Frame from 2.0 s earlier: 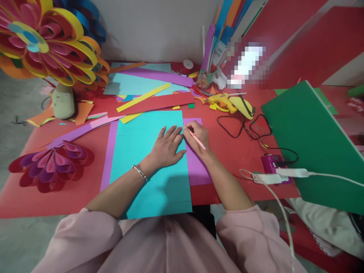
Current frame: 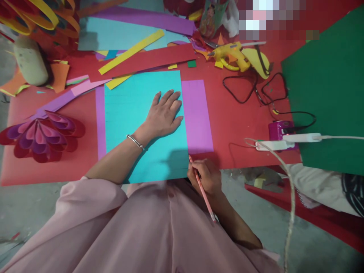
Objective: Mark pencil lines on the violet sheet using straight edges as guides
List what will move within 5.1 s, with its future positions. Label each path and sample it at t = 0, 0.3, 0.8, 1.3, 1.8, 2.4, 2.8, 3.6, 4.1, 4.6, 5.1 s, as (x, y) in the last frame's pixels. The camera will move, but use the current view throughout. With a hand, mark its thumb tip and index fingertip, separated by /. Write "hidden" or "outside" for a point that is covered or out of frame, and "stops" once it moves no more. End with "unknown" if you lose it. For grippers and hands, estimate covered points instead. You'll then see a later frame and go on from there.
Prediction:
pink pencil: (202, 190) (202, 190) (201, 185) (195, 153) (194, 109) (198, 108) (193, 111) (198, 110) stops
turquoise paper sheet: (145, 125) (145, 125) (145, 125) (145, 125) (145, 125) (143, 126) (145, 133) (144, 132) (142, 132) (143, 130) (147, 130)
violet paper sheet: (196, 118) (196, 118) (196, 118) (196, 118) (196, 118) (195, 120) (194, 125) (194, 122) stops
left hand: (183, 118)/(184, 106) (183, 118)/(183, 105) (183, 118)/(184, 105) (182, 118)/(182, 106) (182, 117)/(182, 105) (183, 118)/(183, 104) (178, 122)/(178, 101) (186, 128)/(184, 106) stops
right hand: (191, 165)/(188, 168) (191, 165)/(189, 168) (192, 161)/(189, 166) (189, 132)/(188, 140) (186, 97)/(186, 102) (186, 92)/(184, 92) (185, 100)/(183, 94) (189, 100)/(186, 93) stops

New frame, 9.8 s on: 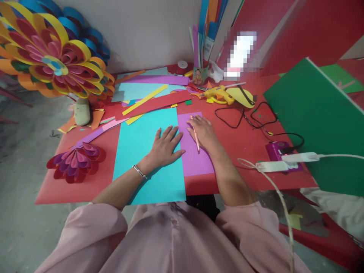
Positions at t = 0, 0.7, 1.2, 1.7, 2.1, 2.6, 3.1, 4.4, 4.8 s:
pink pencil: (195, 135) (195, 134) (196, 134) (196, 134) (200, 172) (200, 212) stops
right hand: (189, 127)/(185, 124) (189, 128)/(185, 123) (188, 128)/(185, 122) (188, 128)/(185, 123) (181, 158)/(175, 153) (189, 201)/(177, 201) (189, 199)/(177, 202) (189, 198)/(180, 199) (190, 199)/(181, 197)

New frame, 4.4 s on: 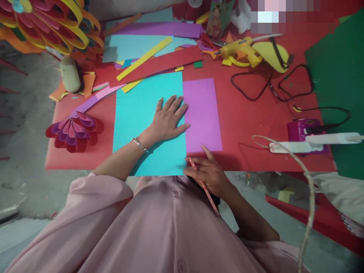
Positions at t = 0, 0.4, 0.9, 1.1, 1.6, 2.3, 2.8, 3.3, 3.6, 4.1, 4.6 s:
pink pencil: (204, 186) (203, 187) (214, 173) (210, 111) (198, 64) (192, 75) (192, 78) stops
right hand: (191, 172)/(181, 173) (191, 174)/(182, 172) (189, 155)/(181, 147) (191, 92)/(186, 92) (182, 54)/(186, 58) (174, 68)/(181, 69) (175, 68)/(181, 70) (174, 66)/(181, 70) (175, 66)/(181, 71) (175, 66)/(181, 71) (176, 69)/(181, 71)

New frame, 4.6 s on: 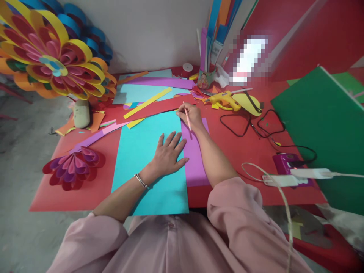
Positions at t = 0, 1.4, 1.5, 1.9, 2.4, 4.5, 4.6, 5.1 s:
pink pencil: (187, 118) (192, 110) (193, 111) (191, 113) (185, 118) hidden (205, 124) (202, 127)
right hand: (175, 111)/(179, 113) (184, 105)/(185, 107) (183, 105)/(184, 107) (179, 108)/(181, 109) (173, 112)/(178, 112) unknown

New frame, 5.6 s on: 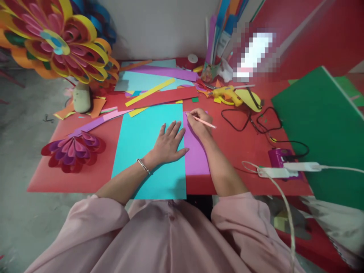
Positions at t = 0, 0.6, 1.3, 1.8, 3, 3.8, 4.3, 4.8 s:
pink pencil: (202, 121) (195, 123) (195, 124) (195, 124) (194, 125) (190, 124) stops
left hand: (188, 150)/(185, 130) (188, 150)/(185, 130) (188, 150)/(185, 130) (188, 150)/(184, 128) (182, 137)/(184, 129) (188, 144)/(188, 129) (188, 145)/(188, 129) unknown
right hand: (187, 113)/(189, 116) (184, 115)/(183, 119) (183, 115)/(183, 117) (184, 115)/(183, 118) (186, 116)/(183, 117) (185, 115)/(181, 115) (185, 120)/(184, 115) (183, 119)/(184, 114)

